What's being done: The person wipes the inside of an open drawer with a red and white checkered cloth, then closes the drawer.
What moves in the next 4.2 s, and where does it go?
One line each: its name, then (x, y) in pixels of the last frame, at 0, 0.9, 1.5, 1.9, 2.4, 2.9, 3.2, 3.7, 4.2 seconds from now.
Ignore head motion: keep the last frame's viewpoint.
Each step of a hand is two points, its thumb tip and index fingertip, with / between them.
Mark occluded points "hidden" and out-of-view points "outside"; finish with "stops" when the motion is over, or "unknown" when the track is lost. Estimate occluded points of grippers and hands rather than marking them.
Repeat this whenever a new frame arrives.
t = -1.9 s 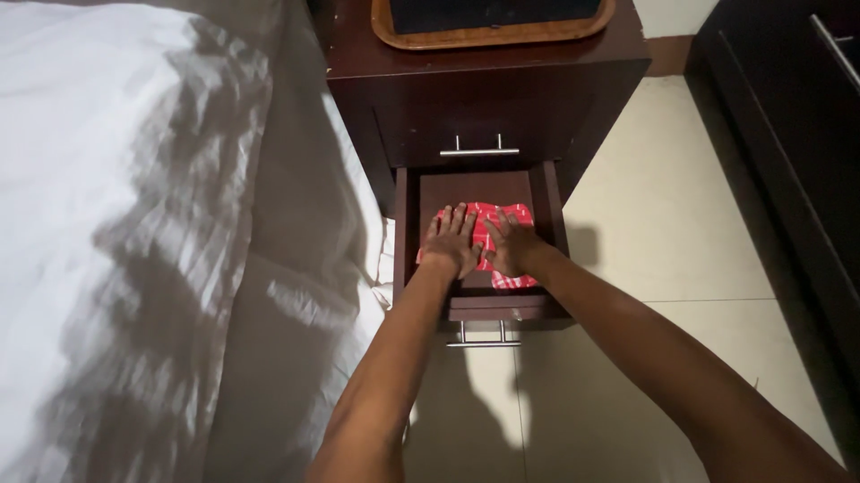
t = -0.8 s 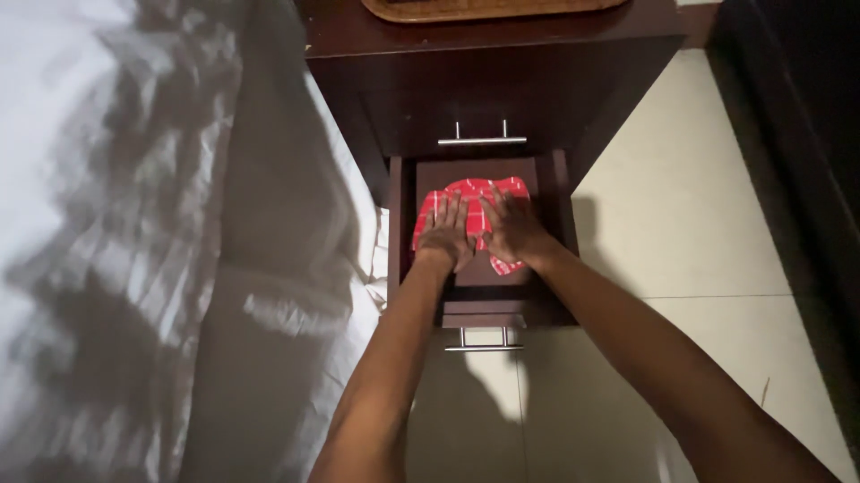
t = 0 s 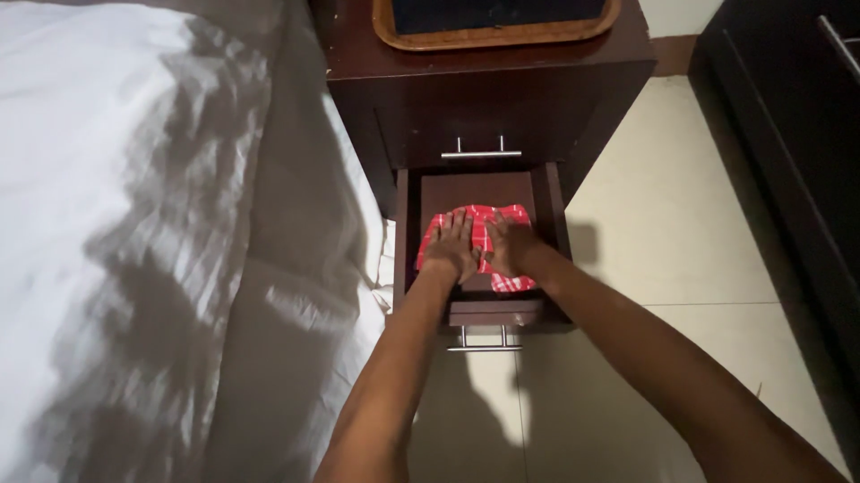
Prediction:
red and white checkered cloth: (478, 241) (478, 233) (484, 243) (480, 232) (476, 223) (482, 235) (480, 236) (478, 226) (477, 230)

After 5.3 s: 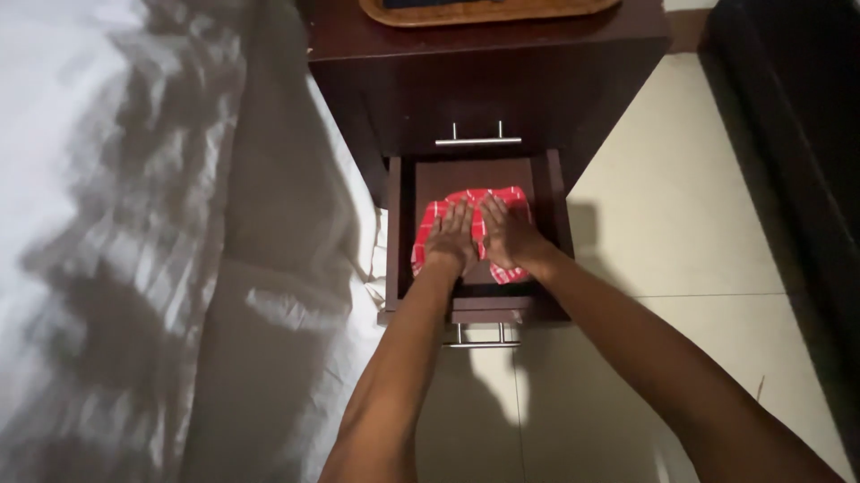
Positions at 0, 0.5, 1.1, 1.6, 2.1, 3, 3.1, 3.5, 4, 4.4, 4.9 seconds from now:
left hand: (474, 241)/(469, 205) (472, 233)/(464, 197) (472, 256)/(468, 212) (475, 245)/(466, 210) (471, 231)/(461, 196) (474, 231)/(468, 199) (475, 231)/(467, 201) (472, 223)/(465, 191) (473, 226)/(465, 193) (467, 234)/(465, 201) (474, 236)/(467, 204)

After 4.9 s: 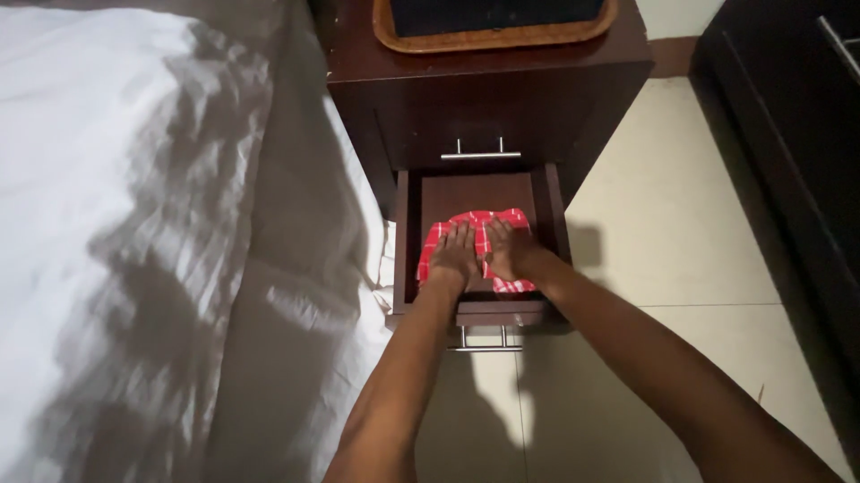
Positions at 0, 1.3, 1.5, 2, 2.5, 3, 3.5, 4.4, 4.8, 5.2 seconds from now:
right hand: (483, 256)/(488, 224) (488, 261)/(489, 227) (487, 262)/(487, 228) (484, 264)/(482, 227) (479, 256)/(478, 217) (486, 268)/(484, 232) (485, 268)/(485, 232) (483, 266)/(483, 224) (492, 270)/(490, 234) (483, 262)/(488, 226)

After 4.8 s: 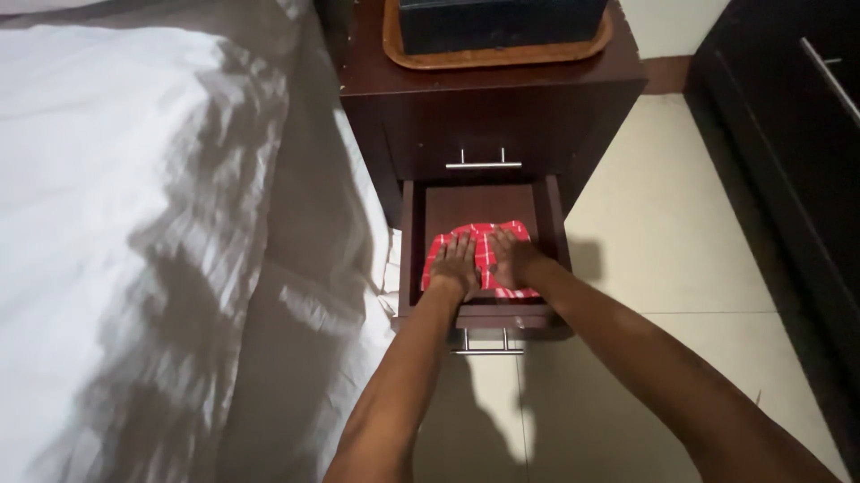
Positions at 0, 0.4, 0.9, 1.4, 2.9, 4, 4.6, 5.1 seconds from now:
red and white checkered cloth: (481, 258) (478, 251) (478, 233) (478, 240) (476, 242) (477, 245) (477, 241) (481, 253)
left hand: (478, 268)/(472, 237) (482, 261)/(473, 230) (476, 245)/(471, 213) (476, 251)/(470, 220) (473, 254)/(467, 223) (472, 258)/(469, 226) (469, 256)/(467, 221) (475, 266)/(471, 233)
right hand: (491, 267)/(490, 233) (483, 260)/(488, 225) (486, 240)/(486, 207) (488, 250)/(485, 215) (482, 253)/(484, 216) (484, 257)/(484, 220) (483, 252)/(484, 215) (490, 264)/(490, 228)

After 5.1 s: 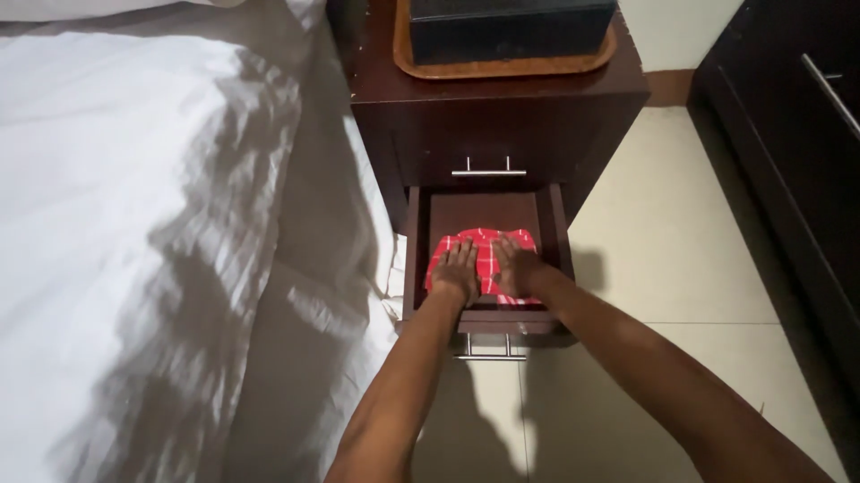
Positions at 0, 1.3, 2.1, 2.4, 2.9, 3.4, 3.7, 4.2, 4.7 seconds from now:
red and white checkered cloth: (484, 264) (477, 244) (482, 268) (479, 255) (474, 250) (478, 270) (478, 274) (470, 253) (469, 253)
left hand: (478, 277)/(474, 244) (466, 262)/(464, 227) (467, 293)/(473, 250) (473, 268)/(470, 236) (464, 270)/(464, 232) (468, 286)/(468, 249) (473, 287)/(469, 254) (464, 267)/(460, 236) (463, 268)/(458, 234)
right hand: (493, 275)/(494, 240) (488, 257)/(486, 222) (489, 277)/(492, 242) (489, 261)/(491, 229) (483, 261)/(485, 225) (490, 281)/(492, 247) (487, 285)/(489, 249) (479, 264)/(480, 230) (479, 267)/(481, 230)

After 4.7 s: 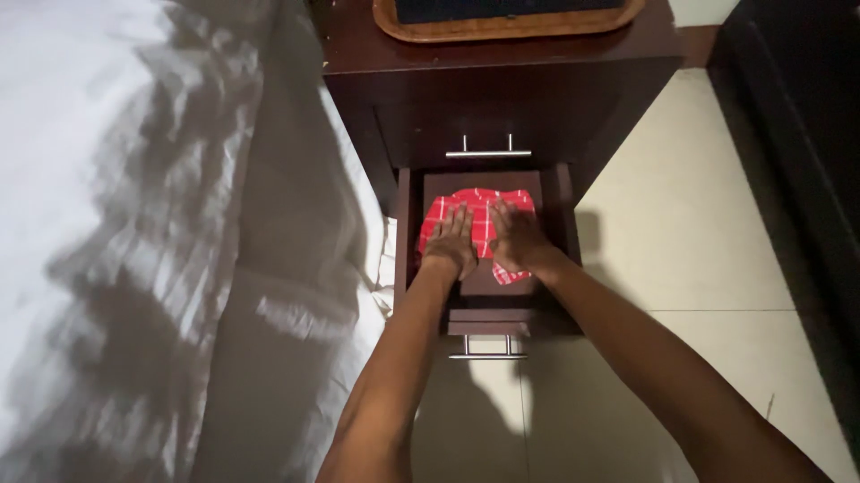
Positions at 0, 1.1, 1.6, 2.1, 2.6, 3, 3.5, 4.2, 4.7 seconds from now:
red and white checkered cloth: (480, 229) (486, 226) (480, 220) (487, 251) (489, 245) (487, 231) (485, 232) (490, 237) (487, 228)
left hand: (474, 245)/(468, 209) (481, 240)/(476, 209) (477, 237)/(473, 203) (481, 267)/(476, 232) (480, 263)/(476, 228) (480, 249)/(475, 214) stops
right hand: (490, 243)/(492, 205) (494, 242)/(495, 203) (491, 237)/(492, 196) (495, 265)/(497, 229) (495, 262)/(498, 223) (495, 246)/(497, 208) (494, 250)/(496, 210) (500, 255)/(504, 217) (499, 249)/(499, 207)

